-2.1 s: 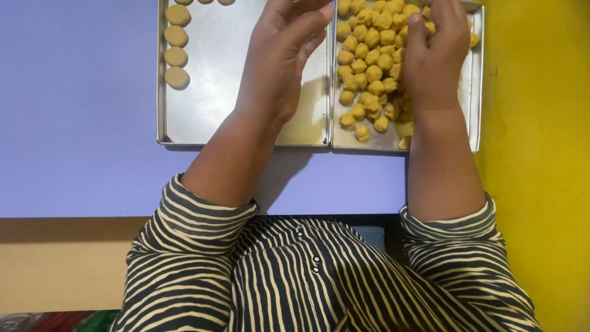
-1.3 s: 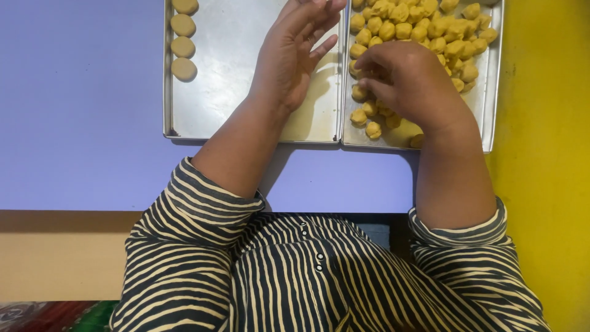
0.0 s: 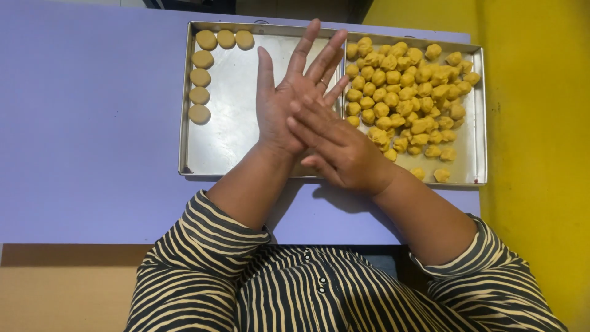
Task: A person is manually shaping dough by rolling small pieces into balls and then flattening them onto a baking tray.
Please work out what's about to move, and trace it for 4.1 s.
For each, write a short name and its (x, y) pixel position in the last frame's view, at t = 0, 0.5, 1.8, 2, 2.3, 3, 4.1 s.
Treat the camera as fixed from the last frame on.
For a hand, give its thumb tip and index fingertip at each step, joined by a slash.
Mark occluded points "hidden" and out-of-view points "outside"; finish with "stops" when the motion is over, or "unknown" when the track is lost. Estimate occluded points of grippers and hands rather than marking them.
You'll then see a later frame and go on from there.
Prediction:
yellow dough piece: hidden hidden hidden hidden (304, 115) (319, 107) (319, 113)
left hand: (258, 51)/(316, 22) (288, 58)/(348, 42) (269, 57)/(334, 37) (279, 57)/(335, 39) (255, 53)/(315, 25) (263, 53)/(324, 29) (289, 59)/(349, 46)
right hand: (301, 162)/(293, 125) (305, 153)/(296, 116) (322, 134)/(317, 101) (299, 168)/(291, 130) (309, 157)/(301, 127) (323, 128)/(321, 95) (318, 134)/(318, 91)

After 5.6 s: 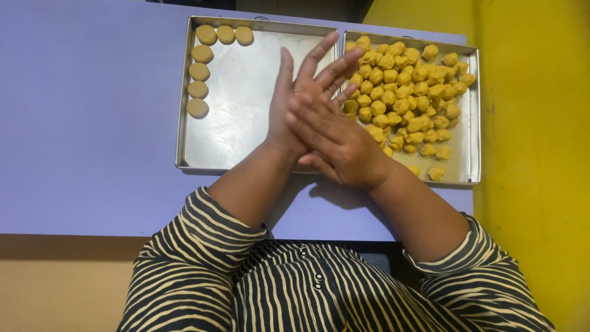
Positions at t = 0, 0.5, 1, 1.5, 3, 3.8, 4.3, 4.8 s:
yellow dough piece: hidden (313, 104) (312, 100) (297, 107) (308, 97) (308, 101) hidden hidden
left hand: (281, 50)/(335, 33) (287, 51)/(342, 43) (258, 46)/(315, 25) (259, 47)/(314, 22) (253, 43)/(310, 17) (260, 44)/(316, 17) (273, 47)/(328, 27) (288, 51)/(343, 35)
right hand: (296, 160)/(291, 121) (314, 129)/(313, 84) (321, 126)/(318, 91) (300, 162)/(292, 128) (316, 125)/(316, 90) (319, 136)/(312, 101) (303, 159)/(294, 122) (310, 137)/(309, 93)

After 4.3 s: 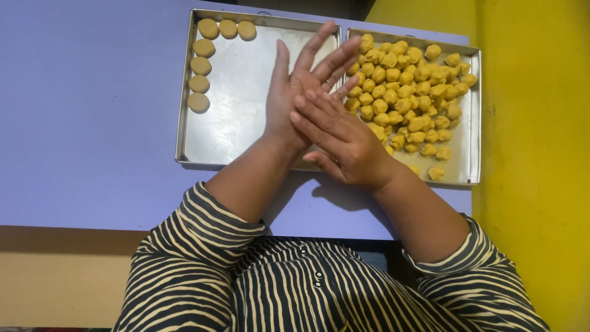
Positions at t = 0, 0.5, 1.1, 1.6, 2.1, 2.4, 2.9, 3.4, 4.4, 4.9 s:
yellow dough piece: hidden hidden (303, 103) hidden hidden hidden (336, 77) (339, 62) (352, 60) (358, 59)
left hand: (276, 43)/(332, 23) (291, 46)/(347, 32) (268, 41)/(323, 20) (287, 47)/(338, 32) (286, 45)/(342, 31) (287, 46)/(341, 29) (305, 21)/(361, 2) outside outside outside
right hand: (304, 155)/(296, 118) (311, 134)/(312, 90) (315, 145)/(305, 110) (306, 153)/(296, 114) (314, 132)/(311, 87) (301, 150)/(294, 111) (335, 109)/(343, 60) (343, 99)/(344, 50) (344, 128)/(337, 57) (361, 117)/(365, 48)

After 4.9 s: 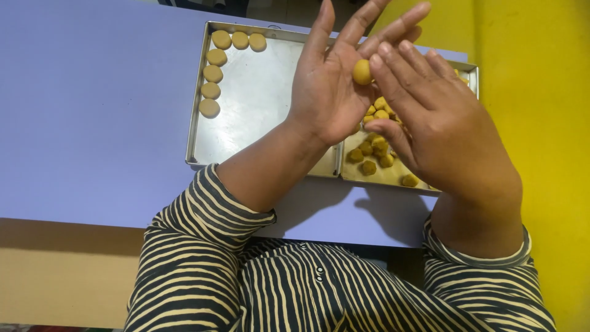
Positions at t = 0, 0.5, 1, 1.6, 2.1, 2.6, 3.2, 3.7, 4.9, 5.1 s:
yellow dough piece: (363, 72) (340, 85) (347, 77) (348, 85) (350, 81) (344, 82) (348, 78) (353, 85) (348, 80) (346, 82)
left hand: (326, 7)/(381, 3) (328, 7)/(384, 3) (337, 13)/(383, 11) (324, 11)/outside (318, 5)/outside (313, 5)/outside (308, 4)/outside (321, 10)/outside (305, 8)/outside (306, 5)/outside
right hand: (365, 125)/(370, 62) (354, 159)/(341, 102) (353, 131)/(349, 71) (359, 125)/(347, 77) (371, 131)/(359, 70) (354, 123)/(343, 68) (355, 122)/(338, 80) (357, 122)/(337, 78) (383, 118)/(363, 64) (372, 120)/(354, 71)

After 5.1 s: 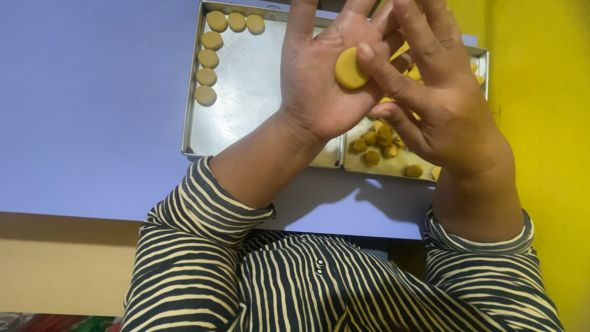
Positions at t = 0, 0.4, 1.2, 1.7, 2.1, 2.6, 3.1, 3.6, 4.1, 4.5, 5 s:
yellow dough piece: (352, 68) (351, 68) (358, 74) (363, 76) (363, 72) (356, 73) (358, 74) (357, 70) (360, 77) (361, 83) (371, 91)
right hand: (379, 110)/(361, 57) (378, 115)/(357, 59) (365, 121)/(346, 68) (360, 128)/(340, 78) (363, 125)/(346, 73) (375, 128)/(359, 64) (375, 141)/(350, 88) (396, 121)/(398, 33) (382, 124)/(371, 53) (372, 128)/(357, 61) (386, 108)/(387, 45)

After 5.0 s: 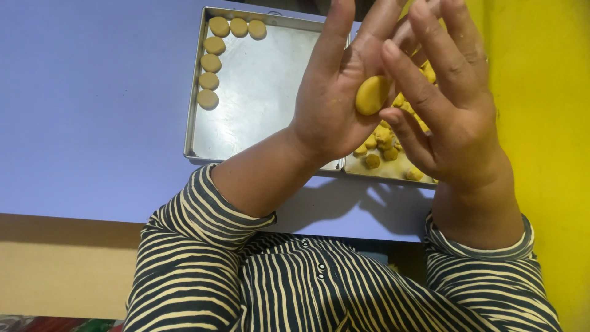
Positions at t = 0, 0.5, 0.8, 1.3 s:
yellow dough piece: (372, 95) (372, 104) (368, 108) (415, 77)
left hand: outside (343, 4)/outside (346, 5)/outside (378, 27)/(410, 2)
right hand: (387, 112)/(388, 50) (385, 100)/(388, 90) (376, 104)/(378, 102) (417, 77)/(437, 46)

